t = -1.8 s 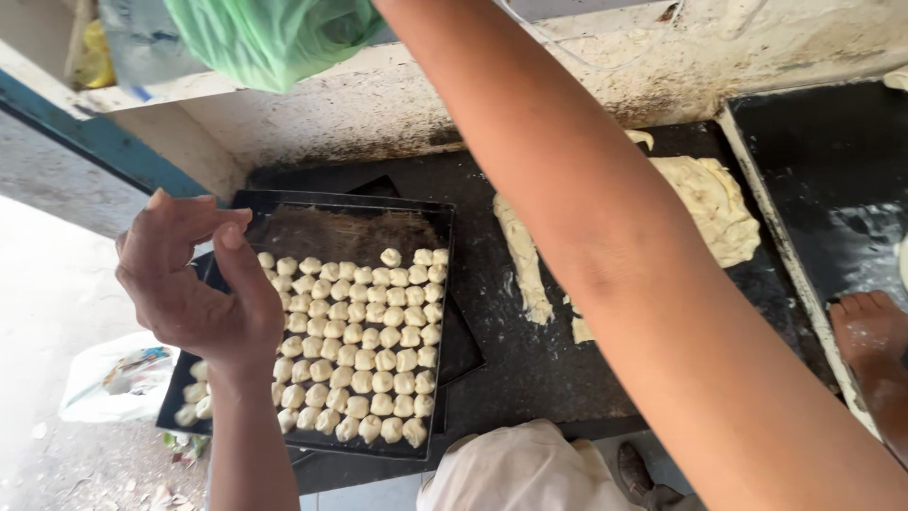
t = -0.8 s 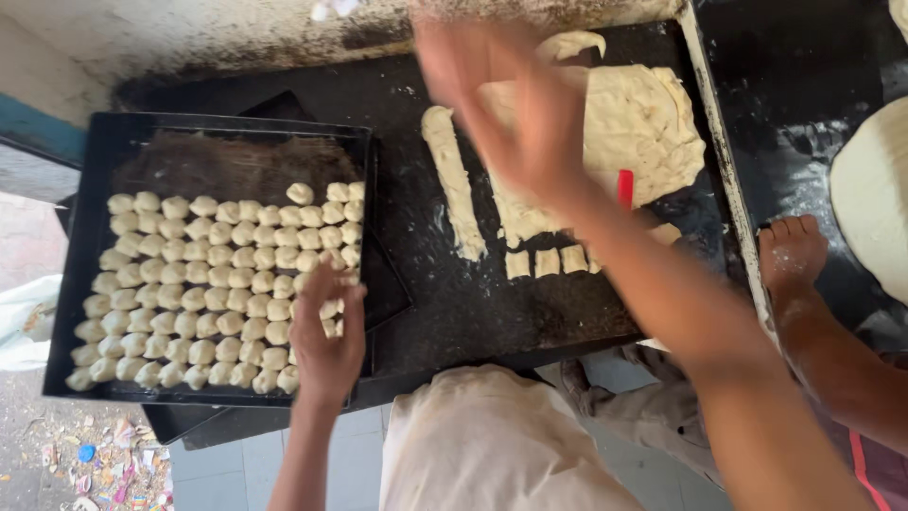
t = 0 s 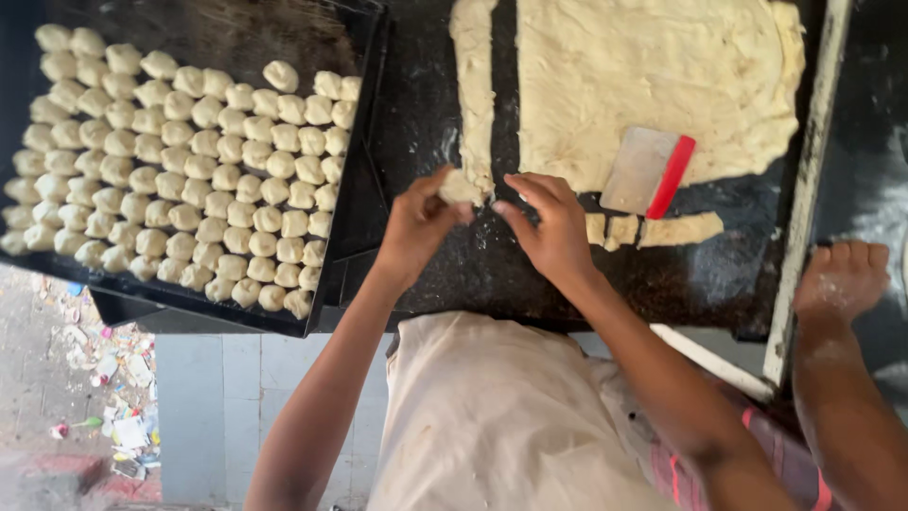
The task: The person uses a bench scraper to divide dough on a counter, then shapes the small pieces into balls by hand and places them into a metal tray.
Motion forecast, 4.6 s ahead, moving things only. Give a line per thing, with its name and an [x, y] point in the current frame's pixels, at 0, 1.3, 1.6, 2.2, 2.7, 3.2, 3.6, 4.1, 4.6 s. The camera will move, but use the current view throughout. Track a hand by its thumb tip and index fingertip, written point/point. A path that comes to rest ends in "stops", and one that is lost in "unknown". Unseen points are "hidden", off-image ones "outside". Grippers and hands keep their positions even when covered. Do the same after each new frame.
small dough piece: [460, 187] hidden [253, 114] [274, 107] [292, 100] stops
small dough piece: [509, 245] [509, 245] [509, 245] [505, 230] [508, 195] [503, 225] [423, 210] [420, 226] [340, 196]
left hand: [471, 207]/[457, 167] [331, 227]/[327, 195] [203, 172]/[166, 139] [326, 130]/[323, 92] [467, 213]/[475, 184] [498, 242]/[505, 224] [438, 209]/[443, 179] [429, 210]/[446, 189] [365, 200]/[368, 165]
right hand: [503, 209]/[504, 182] [353, 249]/[328, 225] [256, 88]/[244, 80] [518, 250]/[512, 213] [530, 209]/[522, 188] [511, 224]/[515, 200] [485, 196]/[481, 177] [451, 220]/[458, 200] [385, 267]/[379, 258]

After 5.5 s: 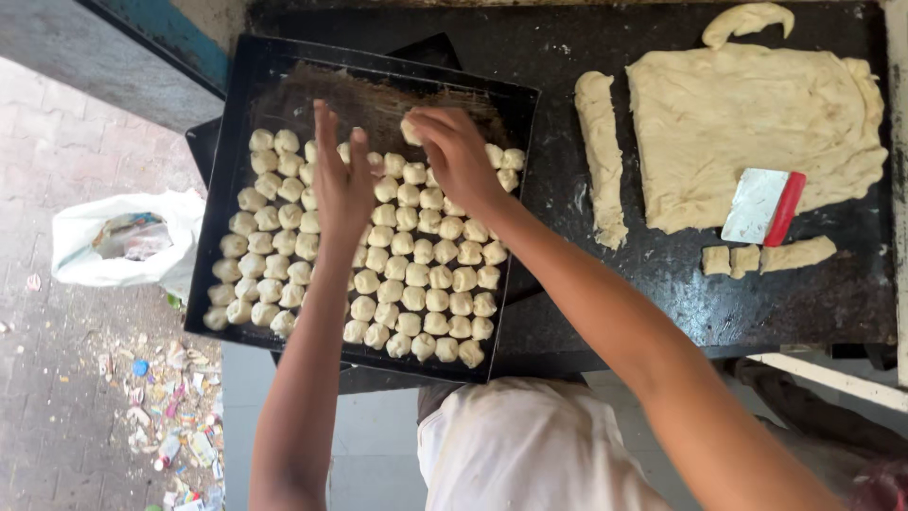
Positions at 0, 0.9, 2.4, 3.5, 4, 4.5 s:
small dough piece: [413, 129] [458, 125] stops
small dough piece: [717, 260] [570, 224] [580, 213] hidden [434, 116] [434, 116]
small dough piece: [745, 260] [745, 260] [745, 260] [745, 260] [706, 249] [586, 242]
left hand: [369, 144]/[340, 115] [594, 221]/[600, 196] [599, 230]/[599, 208] [367, 143]/[369, 116] [645, 255]/[671, 222] [598, 235]/[596, 220]
right hand: [425, 146]/[409, 120] [644, 236]/[638, 216] [631, 246]/[629, 210] [486, 185]/[475, 174] [735, 258]/[744, 228] [623, 287]/[621, 278]

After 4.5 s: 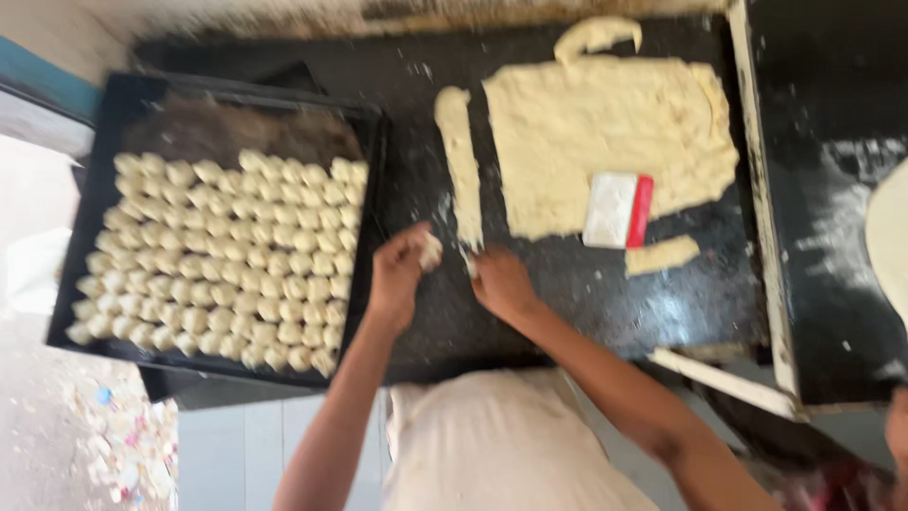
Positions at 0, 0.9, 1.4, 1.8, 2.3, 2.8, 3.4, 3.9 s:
small dough piece: [428, 251] [414, 236] [417, 255] [406, 253] [321, 273] [303, 252] [373, 228] [377, 257]
left hand: [424, 243]/[429, 229] [404, 247]/[402, 206] [411, 265]/[422, 244] [399, 259]/[401, 231] [281, 273]/[308, 252] [279, 263]/[288, 243] [344, 230]/[356, 211] [350, 272]/[350, 229]
right hand: [481, 289]/[480, 281] [452, 244]/[444, 221] [425, 259]/[424, 239] [413, 269]/[398, 259] [324, 299]/[291, 276] [297, 281]/[284, 263] [460, 239]/[456, 211] [358, 247]/[346, 211]

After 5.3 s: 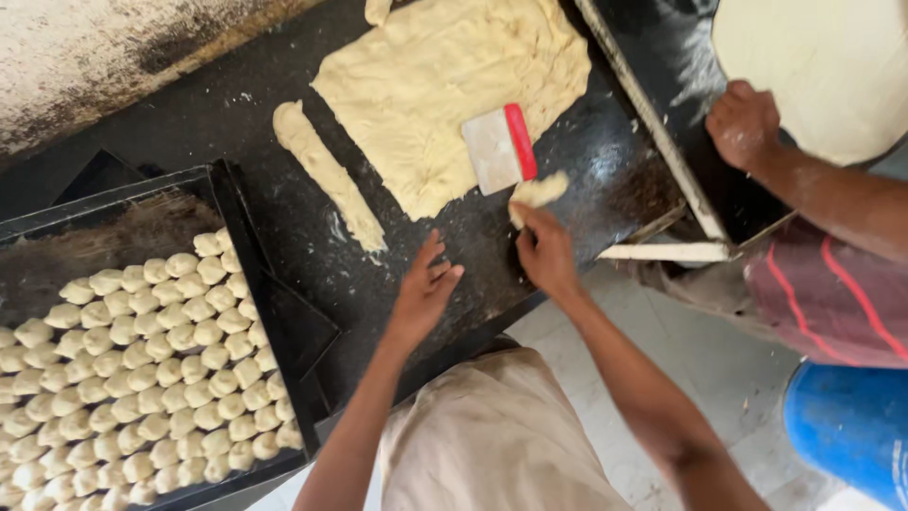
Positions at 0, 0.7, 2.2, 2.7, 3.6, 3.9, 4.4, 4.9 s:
short dough strip: [539, 193] [430, 246] hidden hidden hidden hidden hidden hidden
small dough piece: hidden hidden [312, 306] [332, 298] [331, 300] [249, 354] outside [10, 376]
left hand: [453, 266]/[433, 231] [425, 270]/[402, 241] [315, 312]/[311, 291] [341, 288]/[342, 263] [334, 312]/[322, 301] [263, 353]/[267, 317] outside [42, 330]/[6, 296]
right hand: [535, 220]/[528, 199] [466, 223]/[473, 192] [384, 300]/[380, 297] [370, 316]/[339, 285] [343, 300]/[325, 280] [296, 359]/[269, 355] [75, 424]/[1, 442] [176, 352]/[150, 337]

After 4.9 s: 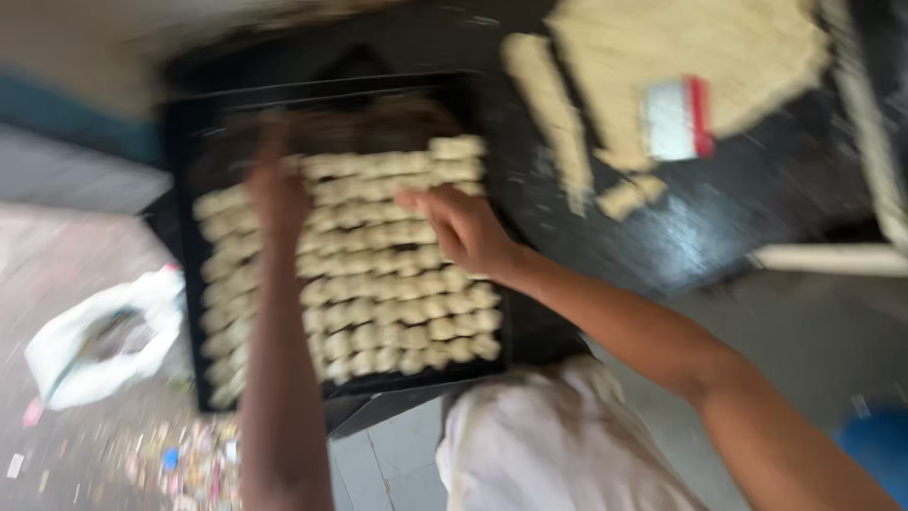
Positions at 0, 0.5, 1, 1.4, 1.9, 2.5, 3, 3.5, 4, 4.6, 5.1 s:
small dough piece: [340, 184] [327, 133] stops
small dough piece: [621, 200] [592, 186] [605, 178] [572, 164] [547, 202] [475, 199] [296, 169] [338, 132] stops
small dough piece: [651, 187] [651, 187] [651, 187] [651, 187] [651, 187] [651, 187] [651, 187] [687, 186] [570, 199] [700, 182] [679, 166]
left hand: [289, 171]/[280, 129] [605, 191]/[611, 140] [631, 198]/[640, 170] [589, 182]/[581, 165] [550, 204]/[537, 186] [467, 216]/[465, 184] [308, 244]/[253, 225] [411, 195]/[378, 161] [590, 205]/[571, 170] [689, 203]/[683, 148] [671, 194]/[675, 165]
right hand: [430, 216]/[409, 197] [621, 177]/[606, 161] [636, 174]/[624, 151] [644, 195]/[627, 164] [583, 238]/[580, 235] [480, 207]/[464, 183] [275, 146]/[238, 115] [684, 193]/[678, 167] [606, 187]/[600, 167] [699, 175]/[689, 155] [684, 167]/[667, 141]

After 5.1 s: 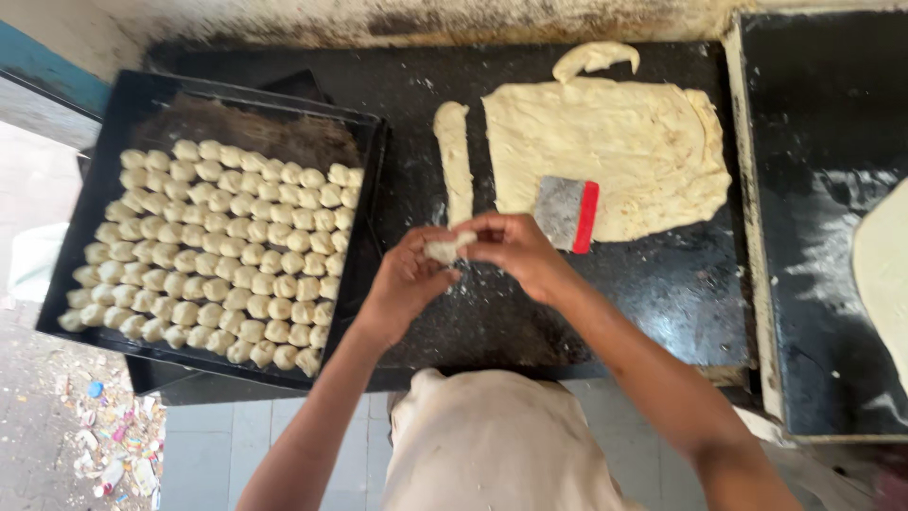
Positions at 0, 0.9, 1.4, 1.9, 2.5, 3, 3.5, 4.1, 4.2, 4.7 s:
bench scraper with red handle: [567, 214] [567, 214] [567, 214] [567, 214] [567, 214] [567, 214] [567, 214] [567, 214] [567, 214] [620, 135]
small dough piece: [448, 248] [386, 267] [169, 156] hidden hidden hidden [204, 133] stops
left hand: [449, 273]/[455, 249] [378, 277]/[390, 247] [202, 310]/[113, 311] [136, 320]/[89, 294] [481, 380]/[493, 355] [541, 227]/[550, 198] outside [421, 192]/[422, 172] [426, 257]/[428, 242] [479, 137]/[462, 113]
right hand: [462, 253]/[457, 228] [387, 273]/[377, 248] [201, 173]/[163, 154] [474, 224]/[462, 219] outside outside [844, 409]/[812, 403] [662, 251]/[682, 221] [603, 236]/[629, 208] [607, 151]/[670, 120]

